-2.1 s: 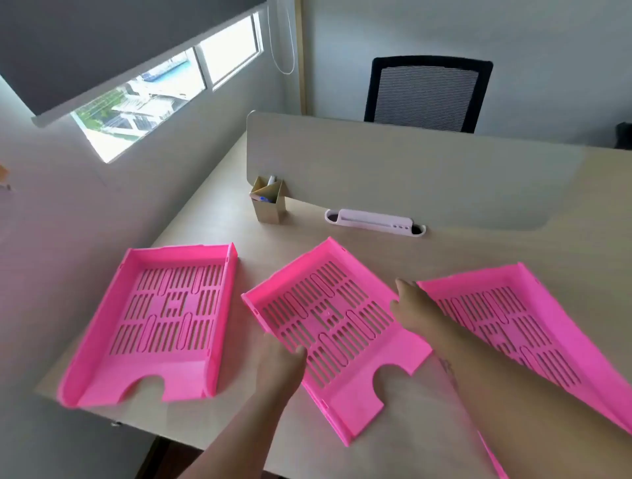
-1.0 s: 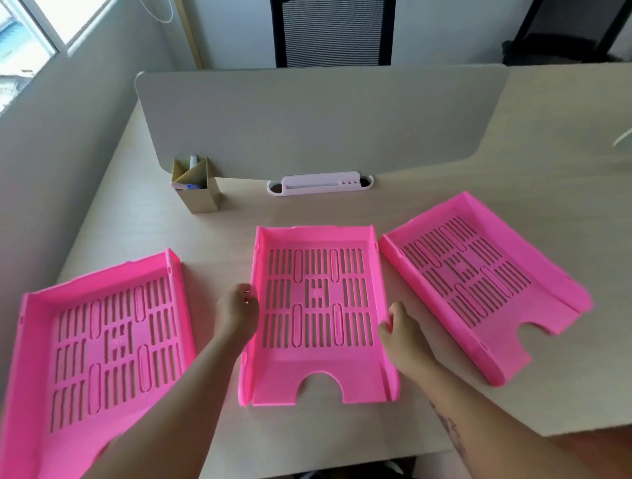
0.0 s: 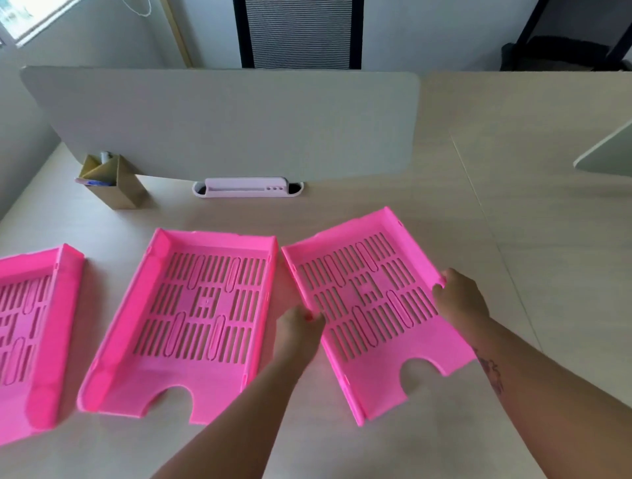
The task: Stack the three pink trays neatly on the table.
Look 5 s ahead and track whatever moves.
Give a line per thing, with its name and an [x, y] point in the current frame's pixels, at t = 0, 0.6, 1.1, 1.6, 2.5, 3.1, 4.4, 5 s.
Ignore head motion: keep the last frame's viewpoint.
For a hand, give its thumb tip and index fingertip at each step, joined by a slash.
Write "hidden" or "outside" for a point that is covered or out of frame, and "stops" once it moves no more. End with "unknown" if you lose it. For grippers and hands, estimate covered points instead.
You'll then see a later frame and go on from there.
pink plastic paper tray: [193, 318] [193, 318] [193, 318] [193, 318] [230, 296] stops
pink plastic paper tray: [373, 306] [277, 300] [179, 314] [183, 311] [226, 287] stops
pink plastic paper tray: [20, 341] [20, 341] [20, 341] [20, 341] [20, 341] [20, 341] [52, 287] [225, 247]
left hand: [316, 317]/[314, 330] [200, 265]/[199, 273] [101, 285]/[104, 294] [107, 274]/[124, 309] [143, 271]/[175, 302] [45, 288]/[37, 324] outside [67, 287]/[83, 292]
right hand: [441, 283]/[442, 285] [360, 286]/[369, 300] [254, 302]/[255, 317] [248, 295]/[255, 314] [294, 281]/[288, 321] [208, 254]/[227, 244] [47, 292]/[36, 300] [265, 274]/[256, 287]

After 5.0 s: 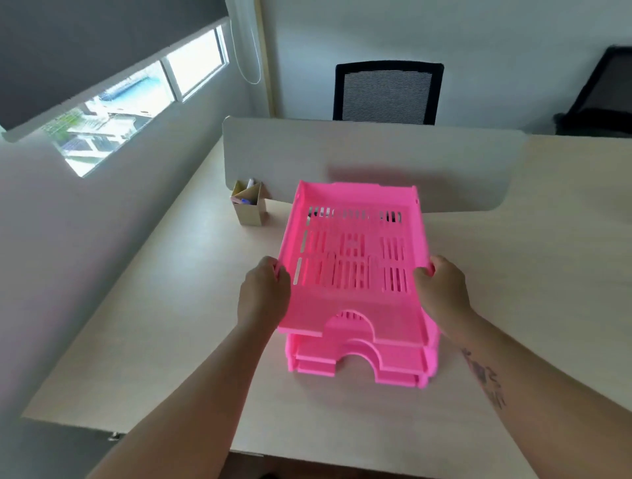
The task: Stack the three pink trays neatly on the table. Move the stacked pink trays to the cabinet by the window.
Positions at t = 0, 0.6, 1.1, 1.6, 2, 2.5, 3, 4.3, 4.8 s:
pink plastic paper tray: [357, 306] [357, 306] [359, 297] [358, 297] [357, 295] [356, 294] [350, 236] hidden hidden
pink plastic paper tray: [359, 293] [359, 293] [360, 287] [359, 286] [359, 286] [358, 277] [347, 204] hidden hidden
pink plastic paper tray: [353, 259] [366, 273] [364, 272] [364, 272] [365, 272] [360, 255] [355, 152] hidden hidden
left hand: [275, 267]/[279, 275] [297, 281]/[307, 299] [303, 321]/[308, 320] [303, 323]/[310, 325] [308, 327]/[306, 326] [297, 301]/[304, 306] [284, 216]/[291, 227] unknown
right hand: [425, 272]/[426, 280] [434, 287]/[426, 294] [424, 314]/[423, 305] [420, 333]/[416, 324] [413, 336]/[416, 327] [419, 307]/[414, 304] [440, 196]/[413, 203] unknown

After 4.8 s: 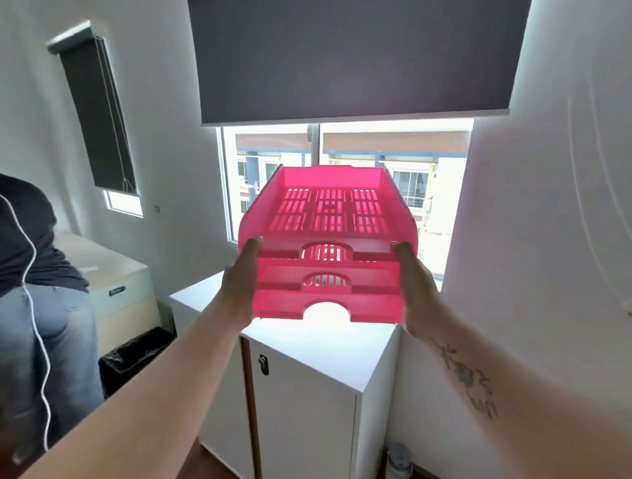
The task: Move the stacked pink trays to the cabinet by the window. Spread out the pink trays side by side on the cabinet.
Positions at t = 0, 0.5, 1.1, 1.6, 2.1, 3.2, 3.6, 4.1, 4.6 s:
pink plastic paper tray: [328, 299] [272, 286] [286, 308] [291, 314] stops
pink plastic paper tray: [328, 270] [274, 263] [289, 289] [292, 299] [296, 302] [296, 302] [296, 302] [294, 303] [299, 308]
pink plastic paper tray: [330, 212] [274, 218] [289, 265] [291, 278] [294, 282] [225, 285] stops
left hand: [262, 238]/[280, 251] [216, 232]/[227, 247] [241, 274]/[247, 278] [248, 289]/[253, 293] [253, 271]/[262, 274] [191, 273]/[200, 268] [202, 258]/[205, 257] [258, 269]/[261, 273] [260, 284]/[262, 285]
right hand: [393, 244]/[377, 251] [307, 244]/[302, 249] [312, 289]/[310, 293] [309, 290]/[311, 294] [324, 276]/[318, 278] [239, 280]/[244, 276] [239, 270]/[253, 265] [304, 271]/[311, 271] [323, 301]/[326, 303]

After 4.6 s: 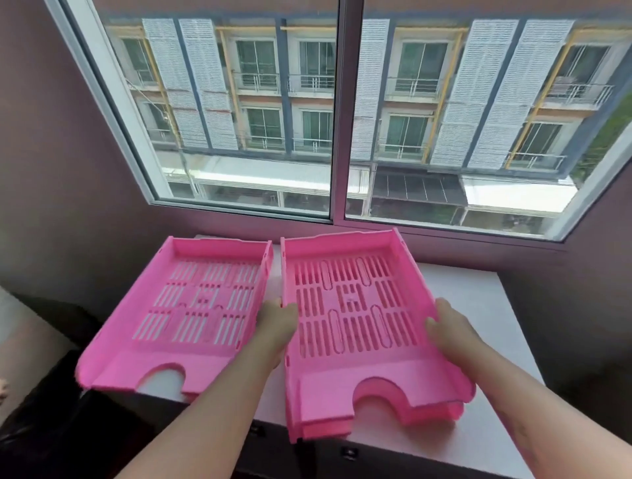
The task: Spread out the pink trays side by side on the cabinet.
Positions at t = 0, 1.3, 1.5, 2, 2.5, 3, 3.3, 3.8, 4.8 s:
pink plastic paper tray: [357, 333] [333, 327] [333, 327] [335, 330] [335, 318] [342, 315] [339, 310] [338, 297] [336, 298]
pink plastic paper tray: [358, 318] [504, 349] [490, 363] [481, 365] [465, 352] [466, 350] [457, 340] [451, 325] [452, 320]
left hand: [290, 309]/[283, 300] [433, 310]/[425, 311] [428, 325]/[406, 298] [376, 341]/[360, 314] [375, 339]/[360, 308] [420, 324]/[393, 298] [406, 315]/[386, 294] [400, 301]/[381, 284] [392, 317]/[381, 282]
right hand: [434, 319]/[432, 317] [626, 376]/[601, 368] [606, 389]/[583, 382] [499, 378]/[499, 345] [470, 359]/[475, 331] [556, 360]/[556, 328] [548, 349]/[539, 321] [535, 332]/[527, 307] [542, 349]/[543, 307]

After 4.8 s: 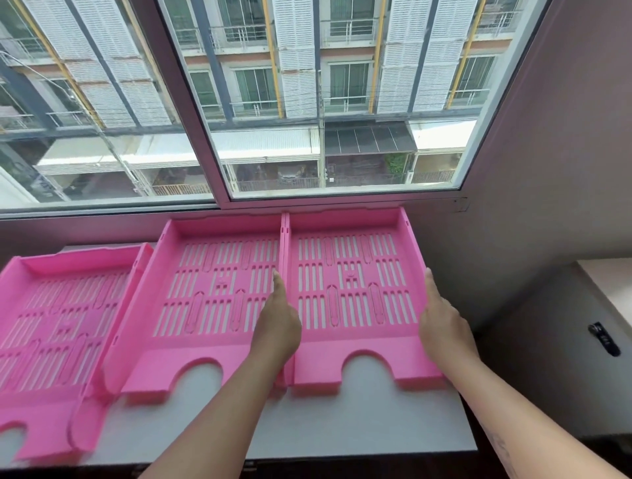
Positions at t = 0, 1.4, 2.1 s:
pink plastic paper tray: [214, 301] [195, 304] [196, 306]
pink plastic paper tray: [54, 346] [49, 312] [49, 313]
left hand: [286, 306]/[272, 269] [132, 281]/[142, 272] [130, 321]/[124, 301]
right hand: [435, 310]/[435, 265] [288, 316]/[296, 275] [280, 316]/[290, 274]

